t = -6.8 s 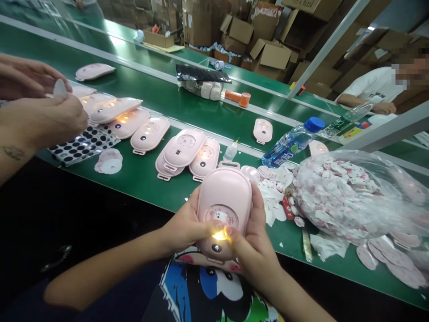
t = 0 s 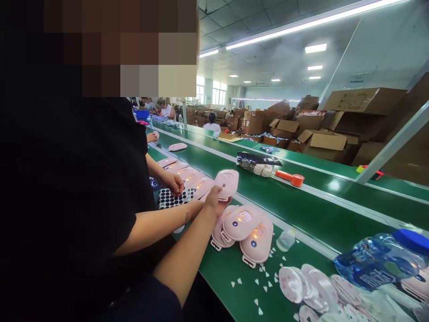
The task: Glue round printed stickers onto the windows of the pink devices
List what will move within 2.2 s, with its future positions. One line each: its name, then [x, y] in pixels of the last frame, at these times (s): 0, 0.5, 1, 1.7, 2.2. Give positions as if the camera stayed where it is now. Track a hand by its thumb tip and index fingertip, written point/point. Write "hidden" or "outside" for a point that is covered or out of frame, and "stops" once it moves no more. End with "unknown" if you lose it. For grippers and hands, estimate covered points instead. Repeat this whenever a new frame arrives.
pink device: [226, 184] [222, 184] [225, 191] [216, 197] [215, 197]
left hand: [220, 182]/[224, 183] [212, 187]/[214, 186] [189, 190]/[196, 190] [189, 200]/[191, 206] [190, 197]/[193, 202]

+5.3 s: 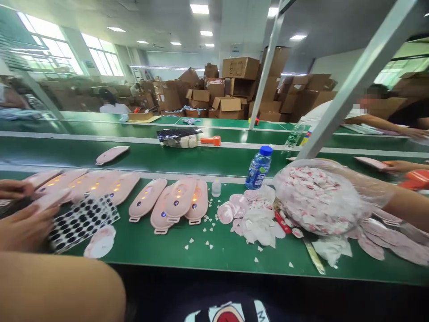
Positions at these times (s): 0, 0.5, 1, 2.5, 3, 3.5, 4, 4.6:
pink device: [180, 198] [178, 190] [176, 182] [191, 241] [202, 236] [205, 241] [207, 243] [209, 242]
small glue bottle with yellow tip: [217, 187] [217, 187] [217, 187] [216, 186] [236, 235] [240, 245] [247, 250] [246, 252]

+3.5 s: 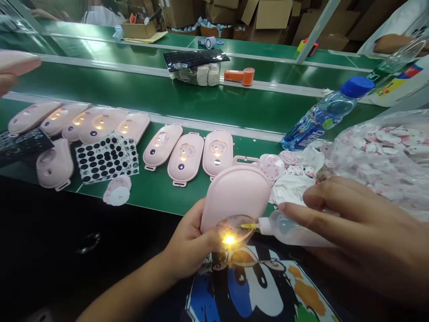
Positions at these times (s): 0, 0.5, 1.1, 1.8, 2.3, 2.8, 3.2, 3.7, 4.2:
pink device: [235, 207] [235, 210] [236, 210] [215, 208] [223, 204] [231, 200] [238, 197] [237, 199] [233, 200]
small glue bottle with yellow tip: [295, 228] [303, 236] [303, 239] [247, 142] stops
small printed sticker: hidden hidden hidden hidden hidden outside [255, 196] [251, 202] [247, 208]
left hand: [228, 225]/[228, 202] [228, 227]/[230, 205] [234, 226]/[234, 205] [221, 206]/[218, 194] unknown
right hand: [305, 231]/[280, 211] [315, 237]/[288, 217] [318, 236]/[291, 223] [245, 148]/[246, 142] outside [422, 141]/[408, 136] [260, 204]/[255, 204] [261, 212]/[258, 196] [259, 210]/[270, 170]

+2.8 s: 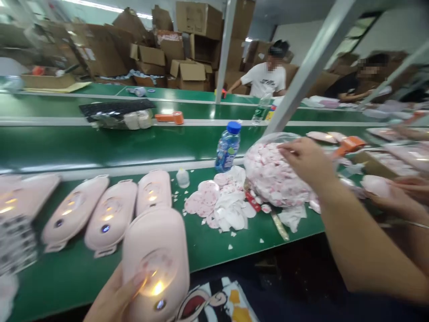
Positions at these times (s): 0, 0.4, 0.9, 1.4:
pink device: [172, 253] [179, 246] [176, 252] [173, 255]
small printed sticker: [280, 147] [170, 247] [171, 253] [175, 258]
right hand: [279, 155]/[275, 153] [175, 254]/[169, 256] [186, 258]/[174, 245] [188, 254]/[193, 208]

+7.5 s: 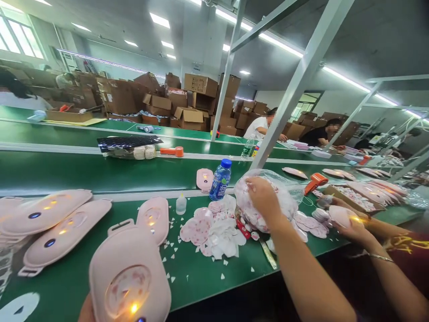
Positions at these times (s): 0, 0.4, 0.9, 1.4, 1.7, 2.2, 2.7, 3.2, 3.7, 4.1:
pink device: [135, 287] [130, 293] [125, 300] [123, 298] [106, 316] [114, 306] [112, 321] [117, 319] [120, 313] [126, 304]
small glue bottle with yellow tip: [181, 205] [181, 205] [181, 205] [181, 205] [180, 209] [173, 306] [177, 317] outside [186, 317] [189, 308]
right hand: [244, 188]/[243, 182] [250, 183]/[252, 183] [220, 241]/[218, 240] [188, 242]/[182, 233] [177, 209]/[180, 200] [185, 318]/[169, 289] unknown

